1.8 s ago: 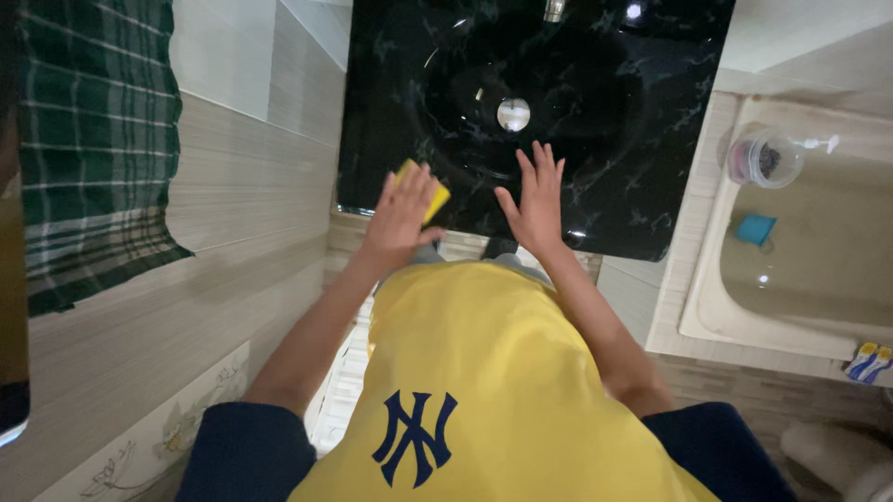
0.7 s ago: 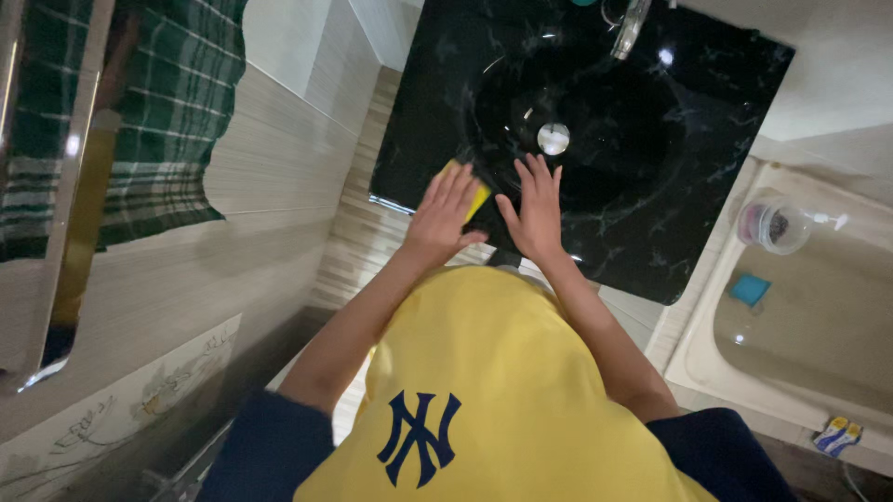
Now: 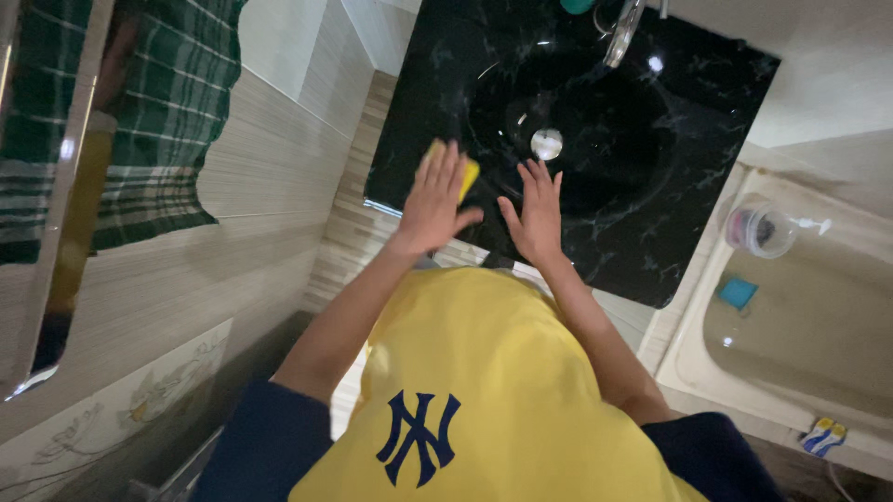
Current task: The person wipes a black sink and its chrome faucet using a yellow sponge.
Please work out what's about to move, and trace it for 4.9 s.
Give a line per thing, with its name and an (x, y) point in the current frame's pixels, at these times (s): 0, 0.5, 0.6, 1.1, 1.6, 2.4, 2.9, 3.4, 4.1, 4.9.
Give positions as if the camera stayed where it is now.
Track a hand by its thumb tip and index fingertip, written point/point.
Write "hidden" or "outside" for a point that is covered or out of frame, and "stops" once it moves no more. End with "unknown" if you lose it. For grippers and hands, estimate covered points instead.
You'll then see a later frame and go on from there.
yellow sponge: (451, 172) (418, 109) (443, 107) (400, 114) (444, 140) (413, 105) (474, 66) (480, 89) (499, 112) (510, 155)
left hand: (480, 214)/(457, 153) (458, 143)/(430, 87) (480, 144)/(458, 87) (440, 151)/(418, 95) (470, 179)/(456, 121) (445, 147)/(419, 85) (494, 122)/(490, 59) (498, 143)/(495, 82) (510, 162)/(510, 107) (534, 194)/(520, 156)
right hand: (501, 199)/(523, 165) (513, 201)/(538, 169) (513, 201)/(540, 171) (521, 199)/(549, 171) (523, 198)/(551, 170) (532, 195)/(561, 168) (534, 199)/(566, 171) (541, 205)/(577, 176) (538, 208)/(574, 175) (545, 203)/(569, 177)

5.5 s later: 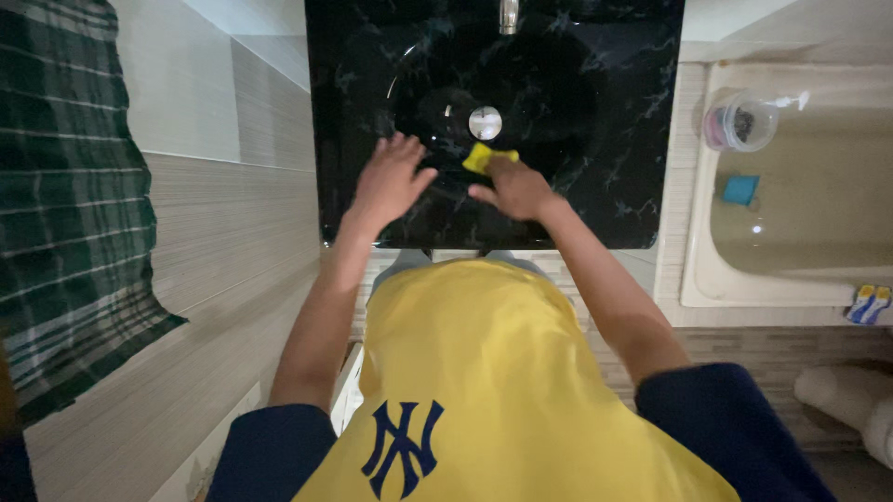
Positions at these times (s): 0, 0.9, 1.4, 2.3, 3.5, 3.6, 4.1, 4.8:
yellow sponge: (491, 162) (441, 144) (561, 107) (481, 71) (498, 34) (446, 42) (405, 69) (428, 103)
left hand: (431, 172)/(419, 146) (400, 131)/(398, 99) (398, 123)/(392, 85) (402, 114)/(389, 78) (400, 112)/(388, 77) (398, 112)/(384, 75) (392, 109)/(376, 68) (396, 110)/(376, 73)
right hand: (471, 190)/(486, 166) (415, 169)/(432, 143) (533, 150)/(548, 104) (463, 125)/(477, 71) (455, 79)/(484, 29) (432, 97)/(436, 40) (417, 114)/(394, 74) (423, 151)/(420, 105)

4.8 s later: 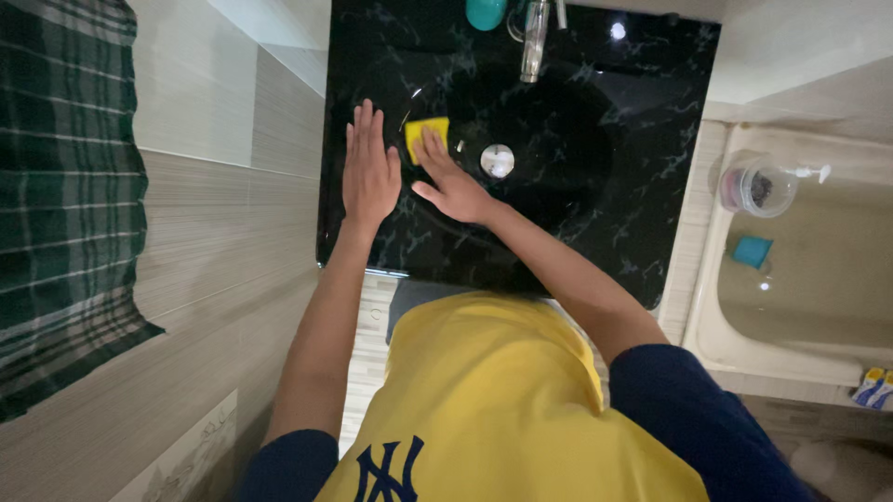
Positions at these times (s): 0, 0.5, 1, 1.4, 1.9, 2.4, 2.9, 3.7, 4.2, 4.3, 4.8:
yellow sponge: (427, 141) (431, 135) (426, 125) (454, 116) (462, 137) (467, 176) (478, 210) (514, 195) (519, 217) (556, 193) (561, 179)
right hand: (417, 188)/(419, 142) (409, 185)/(421, 136) (411, 169)/(413, 128) (422, 158)/(441, 112) (427, 174)/(450, 133) (447, 203)/(461, 181) (462, 241)/(469, 215) (488, 236)/(503, 207) (504, 250)/(513, 229) (531, 227)/(551, 204) (536, 214)/(559, 202)

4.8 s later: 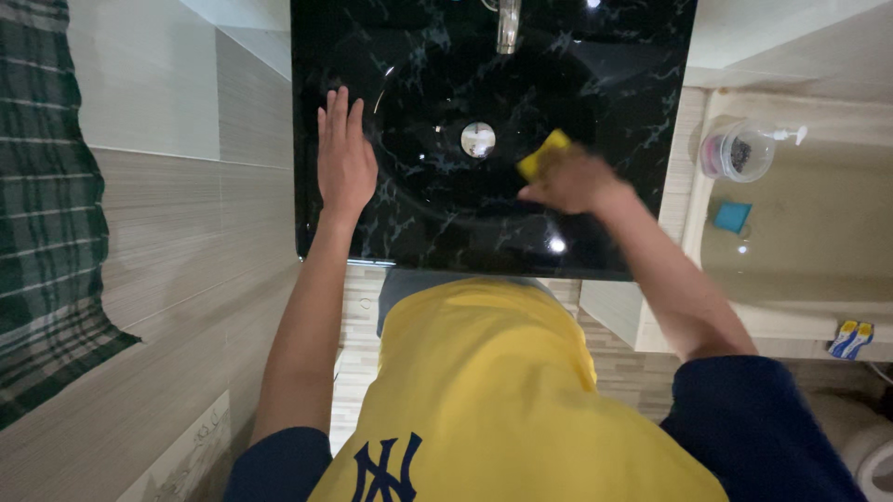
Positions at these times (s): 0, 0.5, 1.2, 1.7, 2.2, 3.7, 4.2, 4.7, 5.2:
yellow sponge: (546, 156) (518, 102) (407, 20) (383, 20) (321, 15) outside outside (309, 38) (318, 122)
left hand: (363, 136)/(357, 101) (362, 134)/(358, 99) (359, 129)/(351, 88) (418, 58)/outside (381, 50)/outside (424, 34)/outside (436, 28)/outside (369, 68)/(310, 20) (375, 145)/(316, 101)
right hand: (522, 194)/(545, 180) (510, 142)/(511, 102) (410, 68)/(390, 17) (442, 108)/(430, 57) (413, 120)/(399, 69) (445, 77)/(424, 27) (475, 155)/(460, 125) (475, 182)/(467, 147) (463, 200)/(461, 164)

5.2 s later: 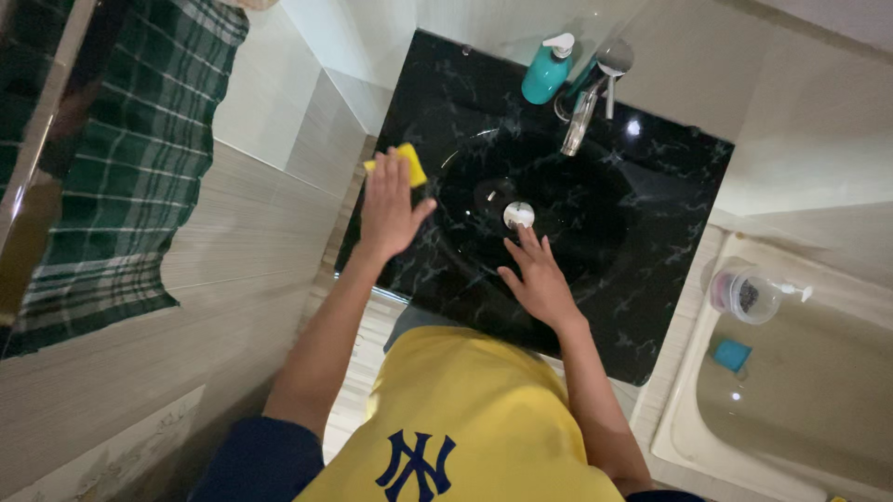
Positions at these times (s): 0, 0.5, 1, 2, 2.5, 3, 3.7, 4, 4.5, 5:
yellow sponge: (396, 169) (440, 190) (419, 160) (386, 237) (437, 259) (413, 246) (420, 232) (453, 258) (525, 294) (474, 297)
left hand: (436, 200)/(401, 152) (477, 233)/(451, 178) (460, 202)/(425, 148) (417, 281)/(392, 223) (453, 308)/(444, 250) (437, 296)/(423, 238) (445, 281)/(430, 226) (446, 270)/(442, 226) (419, 235)/(419, 208) (419, 234)/(422, 207)
right hand: (501, 269)/(507, 238) (498, 274)/(504, 242) (499, 281)/(502, 248) (489, 281)/(492, 257) (496, 279)/(501, 273) (499, 280)/(506, 276) (503, 276)/(511, 265) (452, 272)/(479, 243) (477, 306)/(520, 276) (436, 324)/(469, 282)

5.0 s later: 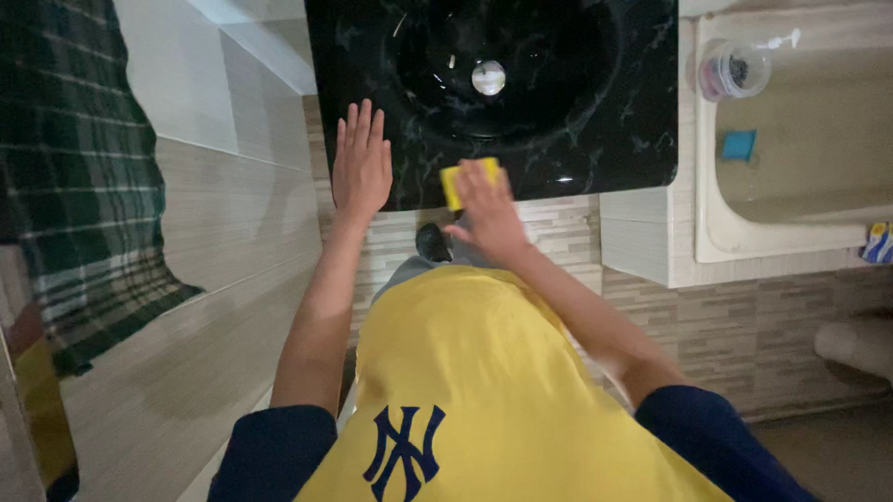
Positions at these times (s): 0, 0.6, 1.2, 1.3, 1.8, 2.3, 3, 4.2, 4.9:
yellow sponge: (472, 184) (447, 153) (435, 120) (431, 145) (468, 145) (559, 157) (603, 143) (610, 159) (628, 149)
left hand: (388, 141)/(377, 111) (389, 140)/(378, 109) (391, 140)/(380, 108) (391, 140)/(380, 109) (392, 138)/(381, 106) (391, 139)/(380, 107) (475, 168)/(474, 142) stops
right hand: (446, 228)/(460, 171) (422, 202)/(434, 142) (403, 160)/(424, 104) (410, 201)/(420, 139) (430, 194)/(459, 131) (508, 192)/(549, 143) (546, 160)/(601, 125) (554, 176)/(610, 144) (575, 160)/(626, 131)

